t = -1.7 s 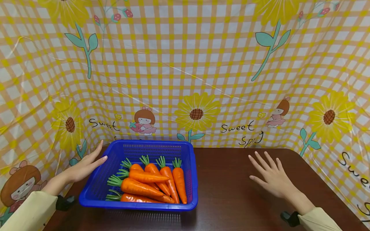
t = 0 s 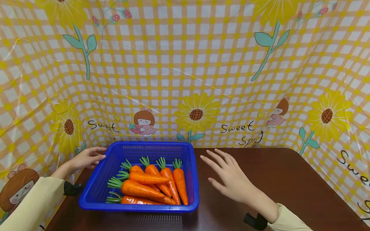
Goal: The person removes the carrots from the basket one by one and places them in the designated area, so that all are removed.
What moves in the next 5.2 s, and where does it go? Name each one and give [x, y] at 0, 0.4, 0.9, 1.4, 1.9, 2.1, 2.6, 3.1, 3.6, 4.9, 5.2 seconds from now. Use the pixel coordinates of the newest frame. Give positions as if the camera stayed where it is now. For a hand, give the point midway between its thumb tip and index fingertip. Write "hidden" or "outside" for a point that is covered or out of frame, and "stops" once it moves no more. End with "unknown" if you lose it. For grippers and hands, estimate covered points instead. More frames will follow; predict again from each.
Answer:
right hand: [213, 165] [200, 167] [190, 162] [180, 158] [173, 156] [168, 156] [161, 155] [155, 162] [151, 166] [152, 170] [152, 172]

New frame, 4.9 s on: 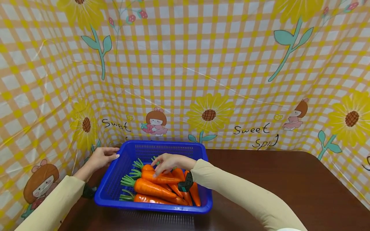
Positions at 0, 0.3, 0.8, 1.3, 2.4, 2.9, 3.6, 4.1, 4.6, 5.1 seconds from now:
orange carrot with green top: [159, 178] [159, 178] [158, 178] [159, 178] [160, 172] [165, 169] [172, 168] [179, 167] [186, 166] [194, 169]
right hand: [164, 170] [163, 172] [163, 175] [162, 175] [165, 166] [170, 162] [177, 161] [185, 158] [191, 157] [201, 159]

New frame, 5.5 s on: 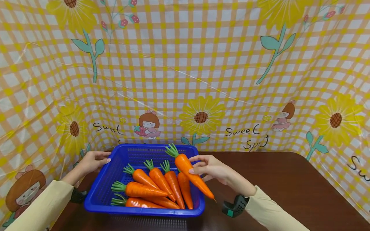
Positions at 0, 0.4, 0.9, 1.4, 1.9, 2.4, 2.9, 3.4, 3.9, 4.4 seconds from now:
orange carrot with green top: [193, 175] [201, 177] [207, 180] [216, 182] [221, 182] [220, 182] [215, 183] [213, 186] stops
right hand: [199, 164] [207, 166] [213, 167] [222, 168] [228, 169] [228, 169] [223, 171] [219, 176] stops

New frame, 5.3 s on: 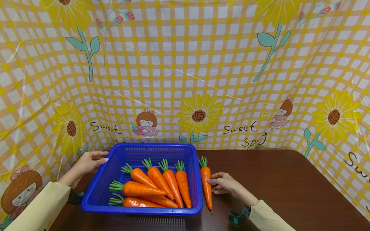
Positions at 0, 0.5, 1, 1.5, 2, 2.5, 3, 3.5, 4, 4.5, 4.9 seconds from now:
right hand: [218, 179] [218, 179] [218, 177] [216, 175] [218, 173] [222, 170] [222, 166] [217, 163] [211, 162] [203, 161] [197, 162]

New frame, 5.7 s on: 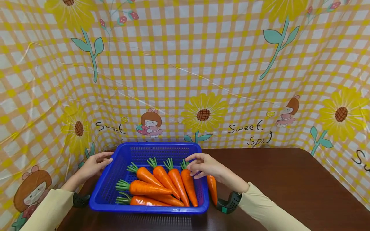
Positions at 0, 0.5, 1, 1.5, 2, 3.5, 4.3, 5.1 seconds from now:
right hand: [197, 163] [193, 165] [187, 167] [177, 171] [168, 171] [153, 177] [152, 181] [152, 184]

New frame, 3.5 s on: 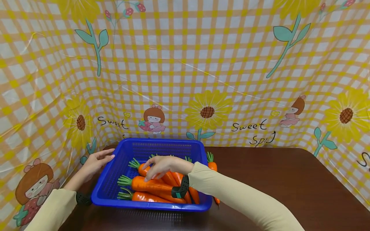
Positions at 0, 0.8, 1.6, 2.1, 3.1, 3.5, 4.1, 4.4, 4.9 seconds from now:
orange carrot with green top: [151, 185] [151, 185] [152, 186] [152, 186] [153, 188] [154, 187] [154, 185] [156, 183] [160, 179]
right hand: [155, 174] [155, 178] [154, 181] [154, 182] [155, 182] [158, 181] [158, 177] [159, 173] [164, 169]

